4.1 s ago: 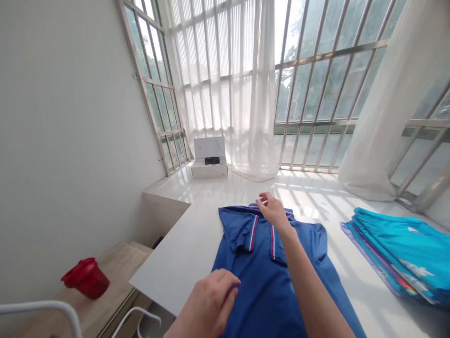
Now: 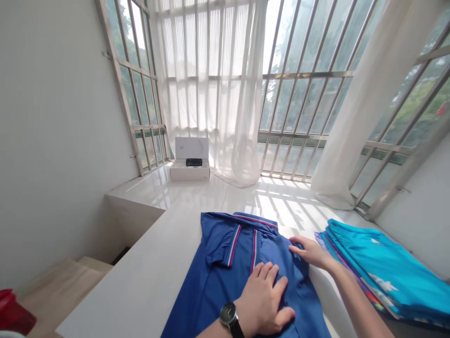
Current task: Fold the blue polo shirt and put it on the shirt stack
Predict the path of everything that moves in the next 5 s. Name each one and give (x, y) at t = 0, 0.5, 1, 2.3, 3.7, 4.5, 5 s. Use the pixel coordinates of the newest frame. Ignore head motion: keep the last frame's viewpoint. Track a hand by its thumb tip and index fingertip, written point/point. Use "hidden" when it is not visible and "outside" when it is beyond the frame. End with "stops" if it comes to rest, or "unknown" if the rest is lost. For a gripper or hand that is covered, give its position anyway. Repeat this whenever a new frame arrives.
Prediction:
blue polo shirt: (246, 291) (245, 290) (248, 291) (240, 303) (246, 300) stops
right hand: (290, 244)/(288, 242) (291, 241)/(292, 244) (299, 237)/(298, 241) (262, 251)/(271, 253) (262, 250)/(263, 250) (265, 242)/(264, 243) (261, 242)/(259, 241)

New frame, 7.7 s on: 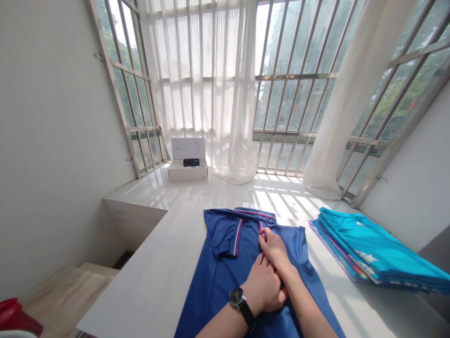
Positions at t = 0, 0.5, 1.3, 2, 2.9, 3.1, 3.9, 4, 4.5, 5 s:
blue polo shirt: (253, 284) (253, 284) (253, 284) (254, 283) (254, 283) (253, 283) (254, 278) (255, 278) (254, 272) (254, 273)
left hand: (291, 290)/(287, 262) (292, 290)/(287, 262) (293, 290)/(287, 262) (293, 290)/(287, 262) (293, 291)/(287, 263) (294, 291)/(287, 261) (286, 276)/(281, 253) (284, 274)/(278, 252) (279, 273)/(277, 253) (280, 273)/(277, 253)
right hand: (262, 236)/(260, 235) (262, 236)/(260, 235) (261, 236)/(260, 235) (261, 236)/(260, 235) (261, 236)/(260, 235) (262, 234)/(261, 233) (290, 232)/(292, 223) (297, 230)/(295, 223) (290, 221)/(290, 224) (294, 224)/(296, 227)

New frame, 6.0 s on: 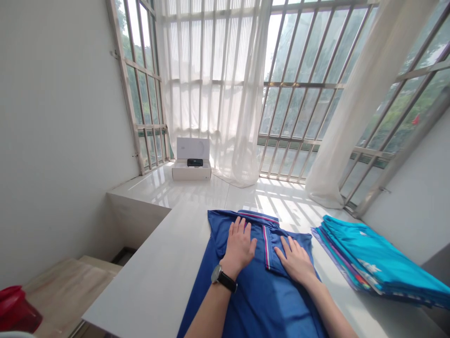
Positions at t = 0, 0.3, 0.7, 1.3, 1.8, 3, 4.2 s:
blue polo shirt: (256, 286) (257, 286) (257, 285) (256, 282) (256, 283) (257, 282) (267, 330)
left hand: (256, 241)/(250, 225) (240, 238)/(232, 226) (242, 231)/(237, 224) (242, 228)/(239, 219) (240, 229)/(239, 220) (248, 238)/(244, 223) outside
right hand: (280, 253)/(281, 240) (274, 245)/(280, 234) (272, 242)/(276, 232) (275, 242)/(275, 233) (275, 241)/(275, 232) (267, 242)/(268, 229) outside

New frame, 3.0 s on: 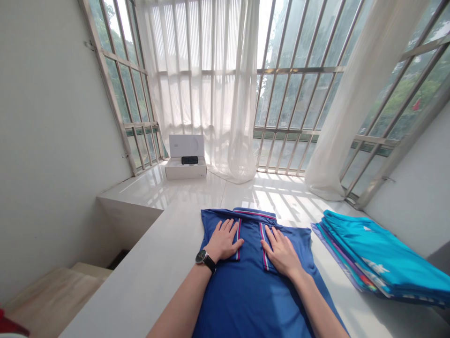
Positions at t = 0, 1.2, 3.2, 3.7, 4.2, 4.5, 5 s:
blue polo shirt: (255, 285) outside hidden outside (260, 327) (260, 324) (262, 323)
left hand: (243, 240)/(239, 223) outside unknown
right hand: (264, 242)/(265, 228) outside unknown

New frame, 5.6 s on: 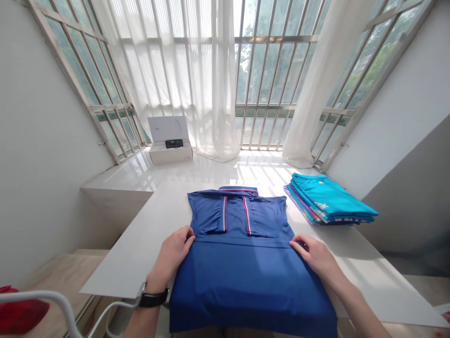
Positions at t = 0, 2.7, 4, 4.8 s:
blue polo shirt: (243, 252) (249, 291) (244, 247) (246, 231)
left hand: (192, 235)/(193, 237) (164, 313)/(169, 279) (205, 215)/(207, 205) (227, 268)/(231, 257)
right hand: (291, 239)/(293, 244) outside/(385, 321) (281, 239)/(282, 227) (250, 216)/(249, 205)

